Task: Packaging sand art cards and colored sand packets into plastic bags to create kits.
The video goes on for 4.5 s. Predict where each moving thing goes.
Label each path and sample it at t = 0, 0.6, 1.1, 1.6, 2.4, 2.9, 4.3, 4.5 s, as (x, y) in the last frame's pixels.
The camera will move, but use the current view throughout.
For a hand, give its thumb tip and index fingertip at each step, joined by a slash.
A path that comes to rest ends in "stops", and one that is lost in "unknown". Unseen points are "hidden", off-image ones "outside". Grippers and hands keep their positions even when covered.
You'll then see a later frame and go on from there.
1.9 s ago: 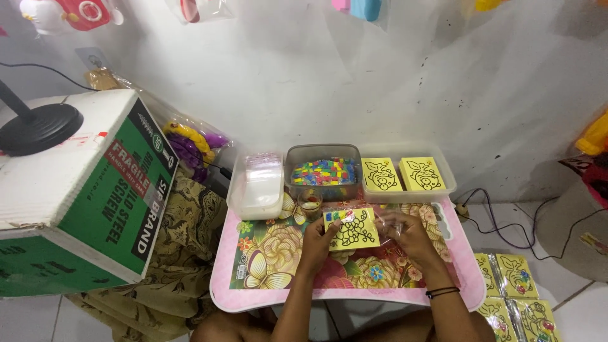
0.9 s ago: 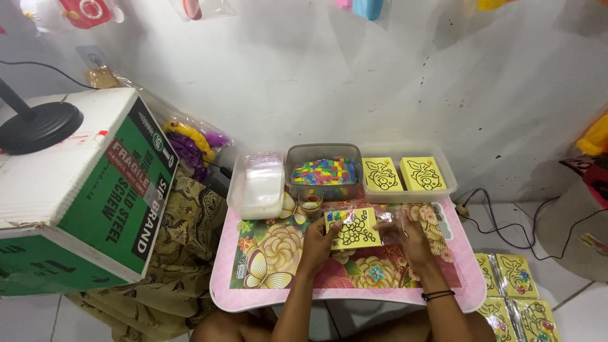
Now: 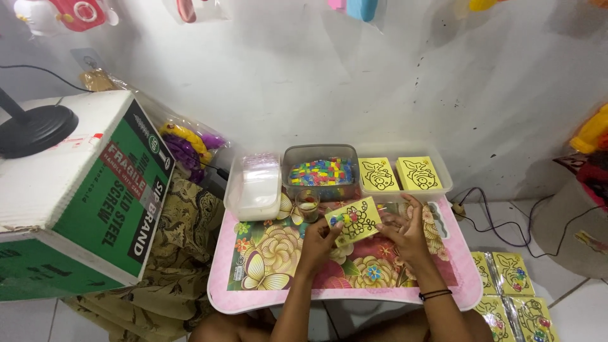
bagged yellow sand art card with sand packets: (353, 221) (362, 228) (358, 227) (356, 222) (362, 230) (359, 234) (360, 248) (357, 249)
left hand: (346, 222)/(344, 238) (348, 232)/(345, 227) (349, 232)/(344, 227) (349, 226)/(342, 223) (351, 239)/(346, 230) (339, 221)/(345, 224) (338, 223)/(342, 218) (336, 221)/(341, 218)
right hand: (376, 226)/(402, 193) (385, 223)/(404, 191) (379, 234)/(395, 197) (374, 237)/(386, 199) (378, 234)/(390, 198) (377, 235)/(385, 201) (375, 230)/(374, 216) (373, 232)/(374, 219)

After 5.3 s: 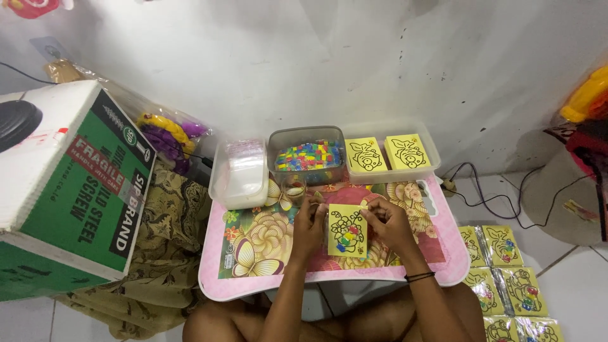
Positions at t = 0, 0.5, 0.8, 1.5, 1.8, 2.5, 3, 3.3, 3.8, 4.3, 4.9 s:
bagged yellow sand art card with sand packets: (348, 231) (349, 228) (349, 226) (351, 223) (355, 223) (476, 223) (533, 265) (494, 276) (471, 272) (474, 271) (479, 280)
left hand: (322, 205)/(326, 202) (329, 210)/(327, 199) (326, 210)/(326, 196) (325, 205)/(330, 214) (324, 205)/(329, 215) (333, 212)/(335, 216) (335, 211)/(336, 216) (335, 212)/(336, 218) (337, 212)/(337, 218) (337, 212)/(338, 215) (342, 210)/(343, 218)
right hand: (363, 213)/(365, 214) (365, 209)/(366, 207) (366, 212)/(365, 203) (368, 208)/(367, 201) (370, 207)/(368, 200) (498, 214)/(496, 206) (558, 255)/(557, 255) (506, 266)/(505, 267) (475, 278)/(476, 265) (476, 277)/(475, 266) (427, 197)/(420, 188)

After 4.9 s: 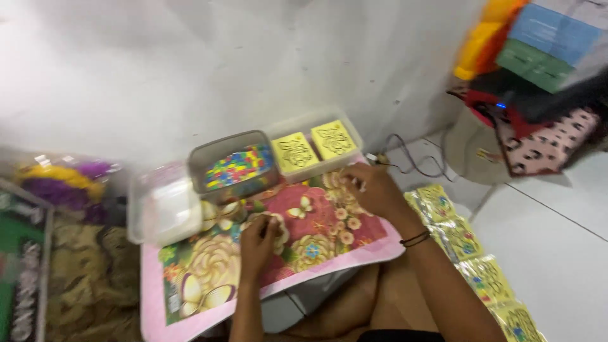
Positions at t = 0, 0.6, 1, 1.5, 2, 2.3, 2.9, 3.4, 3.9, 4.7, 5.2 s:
bagged yellow sand art card with sand packets: (419, 246) (423, 259) stops
clear plastic bag: hidden hidden hidden hidden hidden (172, 200) (180, 198) (274, 210) (272, 212) (274, 201) (273, 202)
left hand: (275, 220)/(279, 226) (260, 217)/(276, 227) (209, 197)/(219, 203) (174, 222)/(174, 211) (187, 224)/(185, 219) (186, 215)/(185, 213) (164, 186)/(169, 183) (265, 223)/(268, 219) (289, 248)/(291, 241) (272, 208)/(272, 203) (271, 209)/(272, 212)
right hand: (349, 187)/(342, 179) (276, 211)/(284, 212) (275, 212)/(285, 212) (277, 212)/(286, 212) (279, 209)/(286, 208) (279, 210)/(288, 211) (282, 209)/(290, 211) (298, 188)/(289, 197) (288, 209)/(285, 202) (294, 196)/(300, 191) (297, 192)/(297, 185)

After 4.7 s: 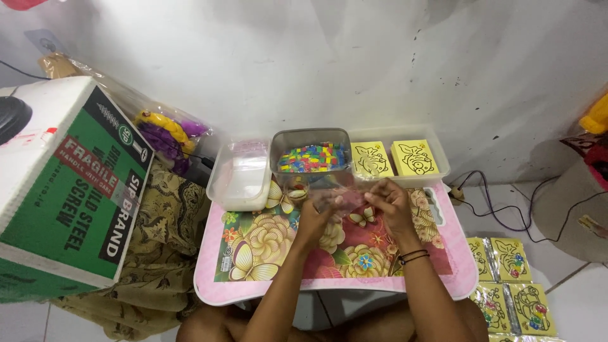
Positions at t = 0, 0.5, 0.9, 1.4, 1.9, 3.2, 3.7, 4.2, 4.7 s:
clear plastic bag: (344, 194) (344, 194) (351, 201) (348, 199) (350, 200) (353, 206) (355, 204) (357, 200) (352, 197)
left hand: (342, 200)/(341, 195) (341, 200)/(340, 204) (334, 201)/(337, 194) (331, 203)/(337, 204) (330, 202)/(331, 219) (332, 204)/(334, 221) (333, 203)/(335, 219) (329, 199)/(331, 216) (329, 200)/(336, 211)
right hand: (365, 194)/(372, 191) (370, 191)/(371, 185) (371, 191)/(369, 188) (369, 192)/(369, 192) (379, 188)/(374, 193) (375, 176)/(363, 195) (379, 186)/(364, 208) (408, 183)/(393, 178) (397, 162)/(395, 162)

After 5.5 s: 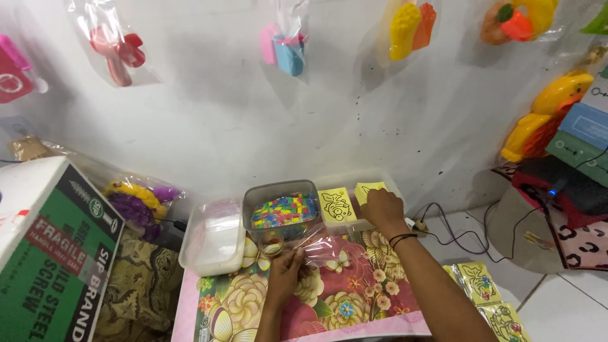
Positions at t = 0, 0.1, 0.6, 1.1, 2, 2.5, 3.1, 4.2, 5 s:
yellow sand art card with fish drawing: (371, 193) (373, 192) (382, 189) (366, 232) (363, 241) (371, 243) (363, 253) (353, 259) (336, 257)
right hand: (369, 209)/(375, 209) (371, 206)/(374, 205) (378, 197)/(366, 195) (383, 239)/(378, 227) (366, 244)/(389, 220) (379, 247)/(398, 224) (376, 252)/(388, 222) (351, 254)/(367, 226) (357, 249)/(363, 231)

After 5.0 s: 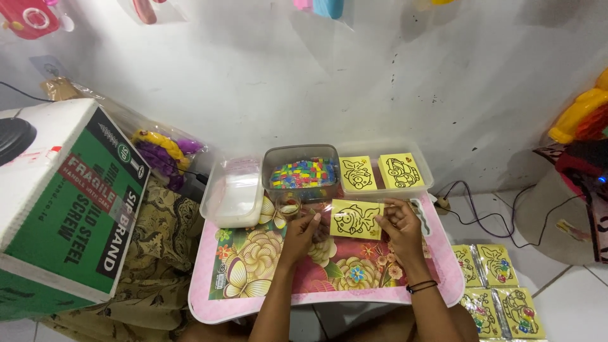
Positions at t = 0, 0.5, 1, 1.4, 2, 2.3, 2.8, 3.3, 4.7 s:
yellow sand art card with fish drawing: (356, 219) (346, 222) (337, 226) (334, 228) (330, 223) (329, 220) (329, 221) (330, 220) (332, 218)
left hand: (318, 216)/(324, 230) (329, 226)/(326, 230) (330, 226)/(326, 231) (330, 232)/(319, 241) (331, 227)/(322, 235) (329, 224)/(323, 230) stops
right hand: (376, 216)/(385, 198) (375, 220)/(386, 199) (370, 225)/(378, 200) (368, 227)/(376, 201) (371, 223)/(373, 200) (374, 218)/(382, 196) (376, 219)/(384, 194) (378, 215)/(384, 193) (374, 220)/(382, 191)

